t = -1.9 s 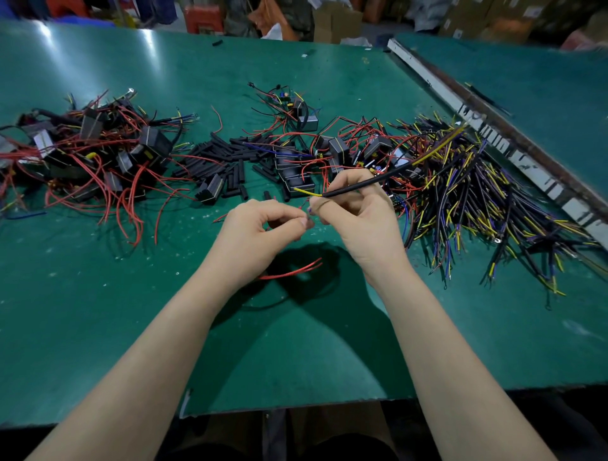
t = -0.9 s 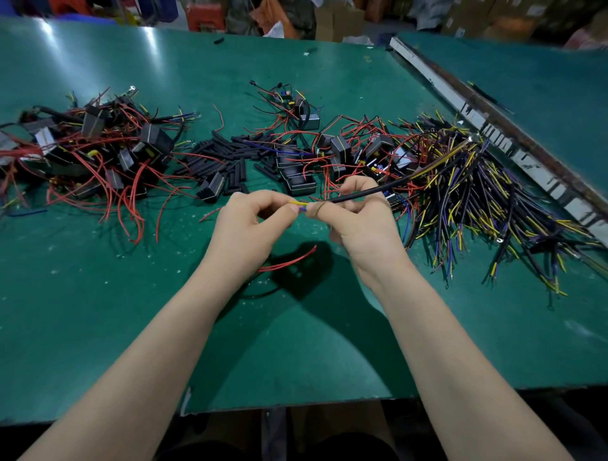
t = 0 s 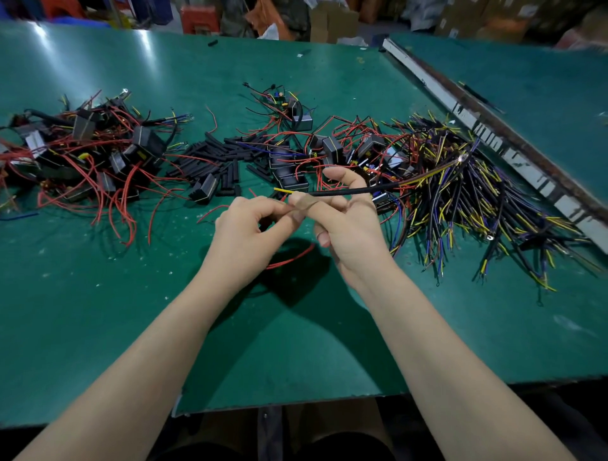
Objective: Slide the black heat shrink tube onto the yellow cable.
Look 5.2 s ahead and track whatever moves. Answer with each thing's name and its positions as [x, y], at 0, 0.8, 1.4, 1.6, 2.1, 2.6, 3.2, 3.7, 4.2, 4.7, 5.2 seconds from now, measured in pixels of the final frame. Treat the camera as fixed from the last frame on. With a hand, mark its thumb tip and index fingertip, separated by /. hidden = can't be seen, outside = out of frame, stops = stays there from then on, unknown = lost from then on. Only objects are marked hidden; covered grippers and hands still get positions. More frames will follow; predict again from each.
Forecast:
black sleeved cable with yellow and purple wires: [359, 190] [362, 189] [364, 190] [366, 189] [356, 195] [368, 198] [373, 193] [371, 187] [379, 190] [376, 194] [360, 193]
black module with red wires: [261, 260] [258, 261] [260, 260] [261, 260] [260, 257] [261, 250] [261, 253] [261, 247] [259, 248] [258, 252] [256, 257]
black heat shrink tube: hidden hidden hidden hidden hidden hidden hidden [288, 201] [293, 203] [296, 203] [301, 205]
left hand: [303, 211]/[303, 219] [302, 209]/[309, 222] [298, 210]/[308, 218] [297, 210]/[307, 220] [291, 209]/[296, 233] [278, 192]/[290, 194] [288, 194]/[297, 193] [287, 209]/[291, 201] [291, 209]/[291, 198] [294, 206]/[295, 200] [297, 208]/[303, 202]
right hand: [296, 196]/[325, 174] [303, 191]/[333, 167] [305, 191]/[336, 168] [305, 192]/[336, 168] [293, 195]/[325, 169] [300, 193]/[327, 170] [306, 193]/[323, 177] [309, 193]/[331, 174] [314, 192]/[336, 166] [308, 193]/[324, 175] [337, 168]/[304, 199]

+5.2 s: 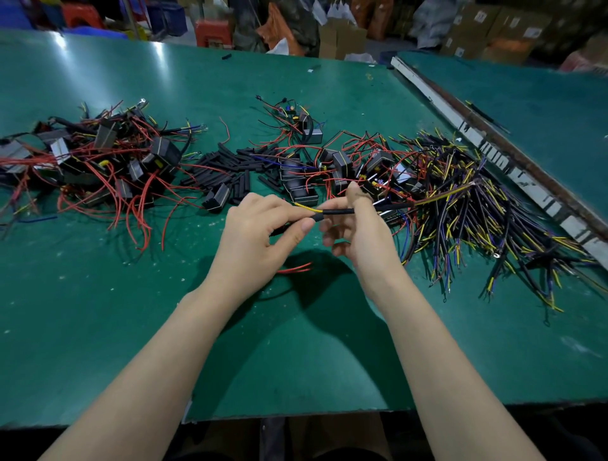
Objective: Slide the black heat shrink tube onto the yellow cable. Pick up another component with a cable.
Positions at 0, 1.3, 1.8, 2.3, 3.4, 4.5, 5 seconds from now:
black sleeved cable with yellow and purple wires: [372, 208] [375, 195] [371, 196] [319, 193] hidden hidden hidden
black module with red wires: [270, 267] [248, 268] [242, 271] [202, 284] [68, 204] stops
black heat shrink tube: [314, 218] [304, 223] [300, 220] hidden hidden hidden hidden
black module with red wires: hidden hidden hidden [382, 210] [382, 210] [387, 211] [389, 181]
left hand: [311, 221]/[316, 215] [290, 220]/[294, 221] [284, 201]/[300, 207] [261, 215]/[268, 246] [151, 130]/[139, 118] [320, 216]/[330, 202] [304, 197]/[314, 192]
right hand: [350, 183]/[317, 212] [342, 183]/[329, 190] [348, 185]/[329, 181] [306, 179]/[293, 175] [256, 228]/[249, 228] [391, 167]/[397, 162] [381, 100]/[360, 117]

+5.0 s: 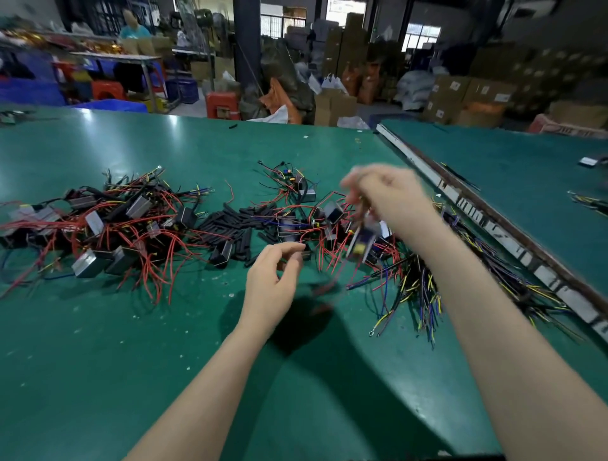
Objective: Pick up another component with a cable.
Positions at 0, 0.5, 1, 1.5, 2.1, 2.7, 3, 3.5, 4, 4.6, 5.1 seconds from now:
black module with red wires: [361, 244] [307, 295] [315, 243] [313, 304] [271, 313] [267, 306] [266, 320] [273, 316] [274, 317] [269, 316] [269, 318]
black sleeved cable with yellow and purple wires: hidden hidden hidden hidden hidden hidden hidden hidden hidden [408, 260] [389, 231]
left hand: [295, 253]/[304, 248] [304, 245]/[316, 258] [258, 224]/[274, 222] [293, 253]/[297, 253] [266, 254]/[281, 265] [275, 261]/[281, 288] [285, 270]/[300, 283] [281, 272]/[293, 276] [279, 271]/[290, 272] [275, 269]/[287, 271] [285, 276]/[296, 275]
right hand: [356, 176]/[339, 189] [333, 247]/[328, 251] [381, 232]/[383, 232] [341, 248]/[337, 250] [295, 258]/[287, 265] [281, 263]/[275, 261] [288, 258]/[285, 262] [335, 241]/[332, 246] [420, 263]/[419, 251] [405, 251]/[423, 242] [356, 241]/[361, 231]

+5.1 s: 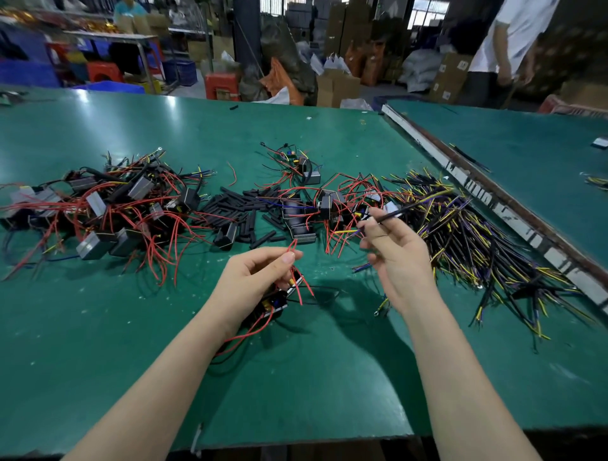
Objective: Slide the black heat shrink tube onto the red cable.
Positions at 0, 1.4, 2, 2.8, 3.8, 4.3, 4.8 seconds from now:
black module with red wires: [277, 298] [269, 303] [262, 301] [265, 303] [257, 310] hidden hidden
black sleeved cable with yellow and purple wires: [399, 211] [343, 232] [328, 231] [340, 211] [333, 226] [355, 218] [356, 224]
left hand: [292, 256]/[304, 256] [282, 243]/[296, 250] [285, 254]/[292, 265] [299, 252]/[304, 253] [291, 257]/[294, 261] [297, 255]/[294, 247] [303, 270]/[307, 265]
right hand: [365, 222]/[369, 211] [327, 233]/[335, 226] [303, 242]/[299, 257] [309, 244]/[305, 233] [301, 258]/[307, 244] [319, 243]/[327, 228] [318, 244]/[331, 231]

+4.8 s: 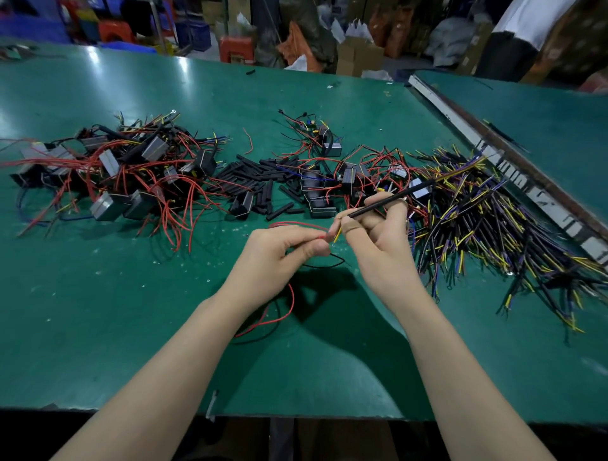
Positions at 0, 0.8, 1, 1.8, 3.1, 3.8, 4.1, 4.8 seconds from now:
black sleeved cable with yellow and purple wires: [389, 199] [381, 211] [381, 210] [361, 229] [363, 255] [342, 194] [372, 196] [369, 204]
left hand: [328, 244]/[331, 241] [318, 229]/[318, 233] [318, 227]/[323, 222] [306, 224]/[311, 228] [302, 224]/[308, 227] [318, 257]/[326, 260] [320, 237]/[326, 243] [312, 226]/[317, 232]
right hand: [345, 218]/[361, 205] [333, 223]/[351, 213] [333, 224]/[351, 214] [323, 226]/[324, 222] [322, 229]/[317, 224] [320, 229]/[321, 220] [336, 215]/[340, 216] [330, 215]/[336, 223]

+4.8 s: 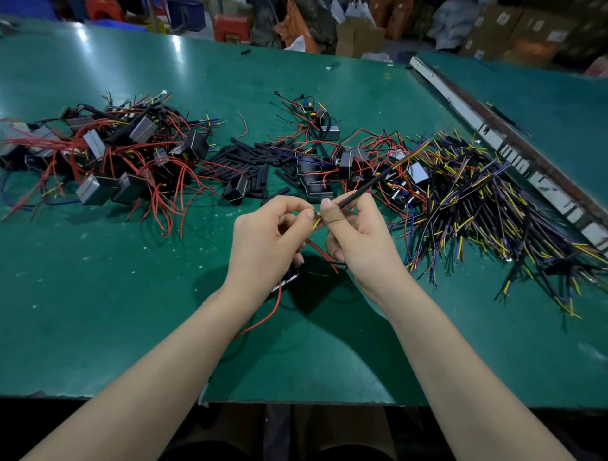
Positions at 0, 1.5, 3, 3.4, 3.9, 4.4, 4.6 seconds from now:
black module with red wires: [286, 276] [283, 280] [280, 263] [298, 257] [299, 233] [301, 211] [299, 211]
black sleeved cable with yellow and purple wires: [366, 187] [345, 175] [376, 187] [379, 183] [389, 190] [387, 188] [386, 186]
left hand: [306, 211]/[311, 216] [313, 234]/[316, 237] [300, 201]/[311, 204] [339, 254]/[327, 234] [343, 253]/[327, 248] [344, 267]/[344, 248] [345, 271]/[336, 257]
right hand: [325, 199]/[332, 207] [326, 204]/[323, 205] [335, 192]/[339, 195] [343, 190]/[349, 192] [339, 192]/[363, 193] [340, 199]/[357, 182] [339, 200]/[358, 178]

